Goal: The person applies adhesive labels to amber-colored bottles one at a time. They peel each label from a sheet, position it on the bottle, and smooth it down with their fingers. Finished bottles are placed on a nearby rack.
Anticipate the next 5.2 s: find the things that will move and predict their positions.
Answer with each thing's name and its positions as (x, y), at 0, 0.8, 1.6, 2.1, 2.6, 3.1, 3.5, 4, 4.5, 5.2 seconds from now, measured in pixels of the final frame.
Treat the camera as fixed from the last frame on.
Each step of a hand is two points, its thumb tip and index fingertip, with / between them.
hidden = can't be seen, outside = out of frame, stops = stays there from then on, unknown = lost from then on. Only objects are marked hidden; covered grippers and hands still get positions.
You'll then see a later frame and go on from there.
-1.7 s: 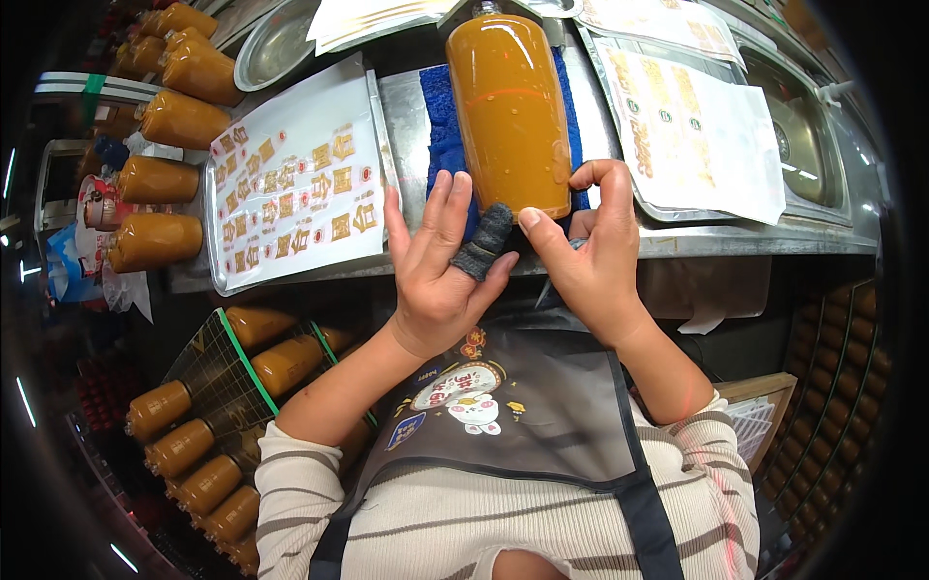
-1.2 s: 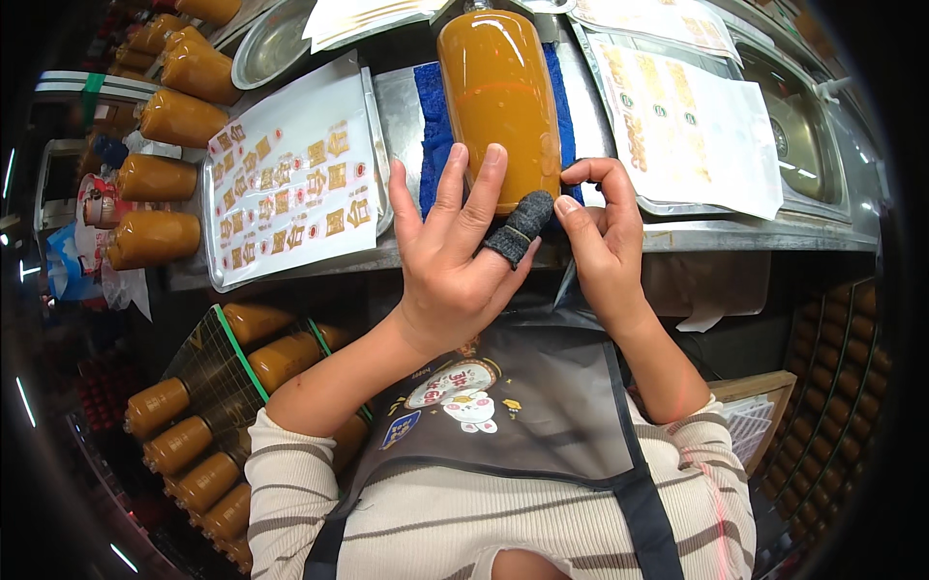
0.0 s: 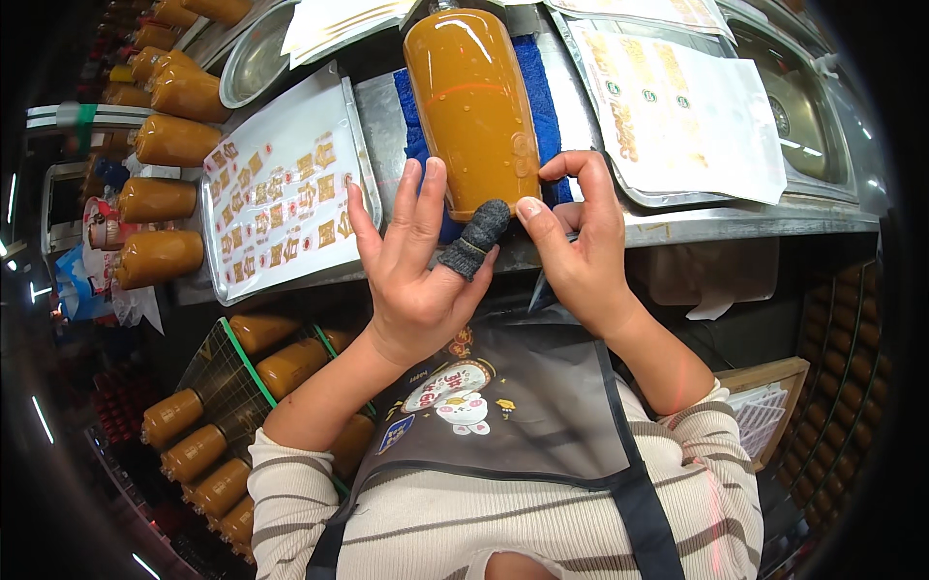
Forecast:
amber bottle: (470, 112) (473, 105) (480, 103) (482, 116) (485, 129) (492, 115) (483, 106) stops
square label with gold characters: hidden hidden hidden hidden hidden outside (590, 58) (479, 91) (485, 79) (483, 81)
dark blue squeegee card: (540, 287) (573, 286) (640, 111) (654, 47) (647, 21) (708, 49) (716, 143) (605, 119) (583, 194) (574, 198)
left hand: (480, 252)/(476, 229) (515, 241)/(519, 217) (484, 210)/(467, 133) (486, 222)/(449, 132) (487, 236)/(443, 141) (505, 215)/(445, 125) (509, 207)/(432, 104) (475, 139)/(418, 97) (473, 119)/(452, 125) (470, 112)/(452, 115)
right hand: (525, 205)/(546, 177) (575, 208)/(574, 180) (528, 275)/(514, 255) outside outside outside (627, 44)/(620, 27) (499, 75)/(485, 49) (511, 100)/(544, 73) (508, 111)/(544, 70)

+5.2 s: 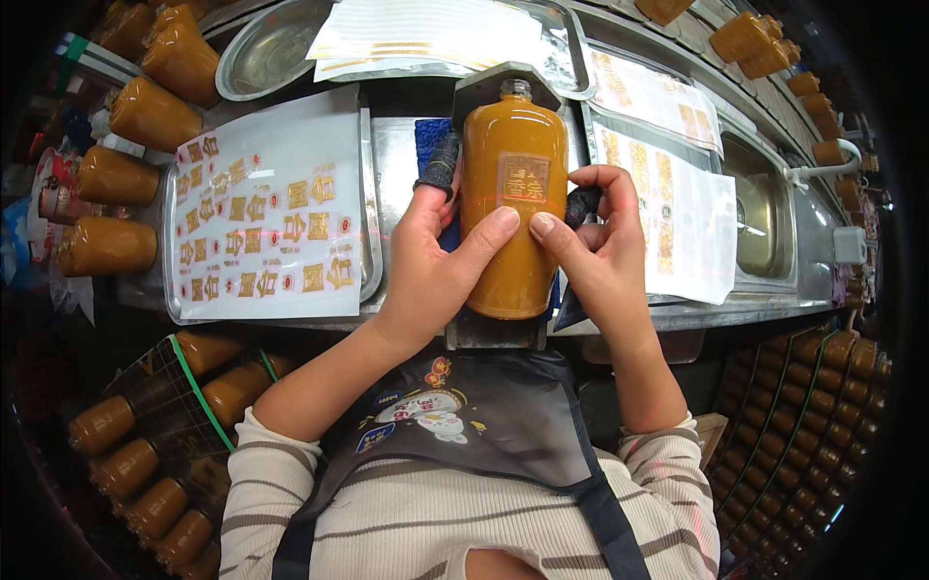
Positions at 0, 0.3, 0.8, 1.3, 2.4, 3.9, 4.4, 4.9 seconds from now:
dark blue squeegee card: (572, 306) (571, 306) (569, 309) (567, 310) (567, 309) (512, 301) (584, 282) (600, 151)
left hand: (509, 214)/(480, 199) (509, 214)/(480, 199) (509, 199)/(485, 179) (510, 203)/(489, 175) (505, 219)/(488, 178) (453, 212)/(478, 224) (515, 247)/(508, 215) (450, 129)/(451, 135)
right hand: (539, 220)/(573, 181) (538, 219)/(572, 176) (536, 219)/(575, 179) (535, 222)/(572, 176) (538, 219)/(573, 176) (528, 328)/(518, 329) (569, 289)/(585, 271) (594, 124)/(610, 118)

